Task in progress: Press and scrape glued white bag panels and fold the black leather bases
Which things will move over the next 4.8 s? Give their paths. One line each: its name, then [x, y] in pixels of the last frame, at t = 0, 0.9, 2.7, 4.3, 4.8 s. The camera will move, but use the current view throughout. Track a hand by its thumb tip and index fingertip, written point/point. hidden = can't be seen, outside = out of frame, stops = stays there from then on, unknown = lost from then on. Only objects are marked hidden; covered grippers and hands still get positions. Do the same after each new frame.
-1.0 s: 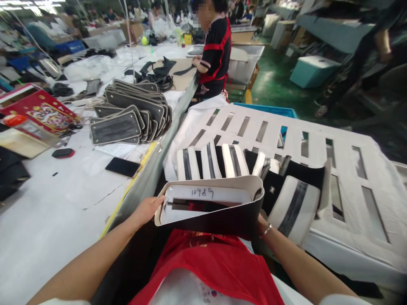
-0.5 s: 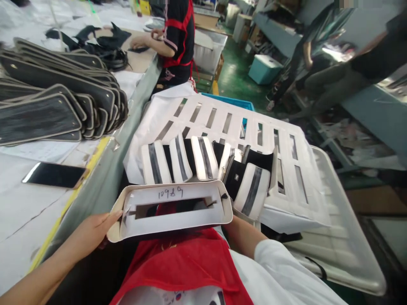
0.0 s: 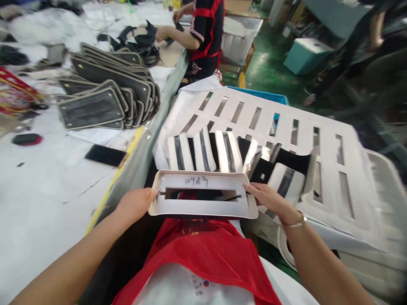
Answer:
black leather bag shell with cream rim and white form: [203, 195] [202, 197] [192, 199] hidden hidden

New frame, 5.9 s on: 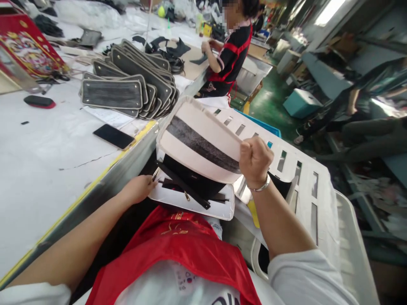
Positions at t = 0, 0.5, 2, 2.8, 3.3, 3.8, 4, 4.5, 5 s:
white bag insert with dark stripe and black lining: [202, 144] [205, 176] [194, 192] [195, 190] stops
right hand: [243, 143]/[240, 149] [233, 163]/[233, 168] [195, 178]/[200, 179] [163, 198]/[158, 183] stops

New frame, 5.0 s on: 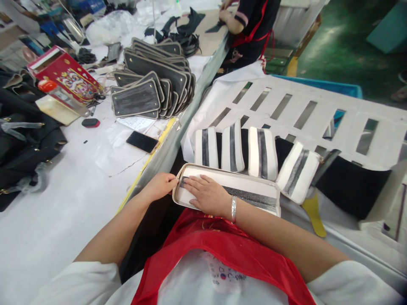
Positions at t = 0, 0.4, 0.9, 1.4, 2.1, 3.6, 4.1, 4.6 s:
left hand: [179, 180]/[172, 190] [179, 181]/[173, 191] [180, 175]/[178, 187] [183, 180]/[176, 185] [185, 182]/[177, 186] [265, 215]/[273, 202] stops
right hand: [189, 201]/[183, 186] [190, 202]/[183, 187] [190, 202]/[184, 186] [190, 202]/[184, 185] [220, 189]/[215, 174] unknown

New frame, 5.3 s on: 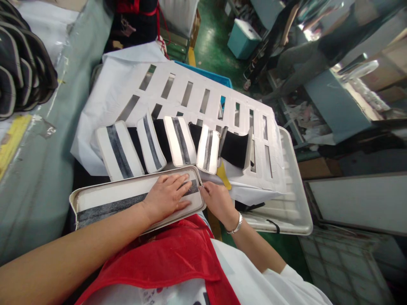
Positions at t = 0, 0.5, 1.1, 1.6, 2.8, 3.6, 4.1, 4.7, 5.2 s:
black leather bag shell with cream rim and white form: [138, 202] [137, 204] [138, 204] [136, 204] [143, 208] [144, 205] [144, 207] [147, 204] [148, 204]
white bag insert with dark stripe and black lining: [138, 202] [137, 203] [138, 203] [136, 202] [142, 205] [144, 201] [143, 203] [146, 200] [148, 200]
left hand: [189, 200]/[192, 183] [189, 200]/[190, 178] [187, 200]/[189, 179] [188, 200]/[190, 179] [53, 211]/[56, 195] [98, 197]/[94, 172] [128, 187]/[138, 172] [137, 182]/[137, 171] [138, 184]/[142, 175]
right hand: [200, 187]/[203, 194] [200, 185]/[204, 193] [199, 185]/[202, 190] [193, 186]/[201, 184] [188, 190]/[200, 190] [188, 177]/[195, 172] [153, 179]/[149, 176] [160, 173]/[155, 172] [161, 176]/[155, 174]

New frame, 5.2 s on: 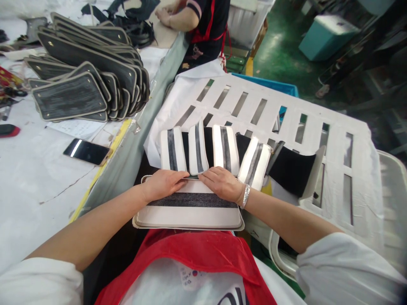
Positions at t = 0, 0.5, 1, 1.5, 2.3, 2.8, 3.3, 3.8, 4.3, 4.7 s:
left hand: [184, 183]/[188, 176] [183, 182]/[182, 175] [183, 183]/[187, 175] [183, 185]/[189, 181] [183, 181]/[188, 180] [184, 183]/[190, 179] [180, 184]/[190, 179] [184, 189]/[188, 185] [190, 187]/[193, 184] [201, 184]/[200, 181]
right hand: [204, 182]/[200, 178] [206, 177]/[201, 176] [200, 184]/[194, 180] [199, 185]/[197, 182] [197, 177]/[196, 179] [199, 183]/[197, 181] [198, 185]/[197, 183] [194, 190]/[197, 189] [215, 179]/[210, 173] [220, 180]/[214, 175]

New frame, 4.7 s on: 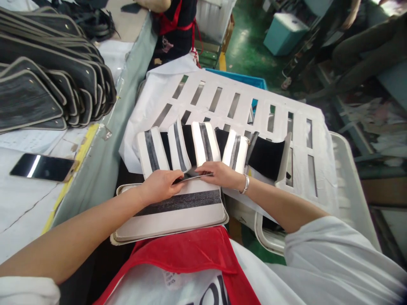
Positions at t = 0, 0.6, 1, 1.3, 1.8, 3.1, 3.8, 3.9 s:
left hand: [183, 184]/[182, 181] [188, 183]/[191, 180] [185, 183]/[192, 181] [183, 188]/[196, 180] [128, 186]/[138, 178] [129, 191]/[142, 183] [134, 205]/[148, 196] [144, 219]/[157, 210]
right hand: [201, 177]/[195, 173] [205, 180]/[200, 177] [205, 183]/[202, 182] [203, 189]/[204, 188] [155, 187]/[154, 182] [160, 192]/[155, 187] [180, 206]/[174, 199] [179, 224]/[177, 215]

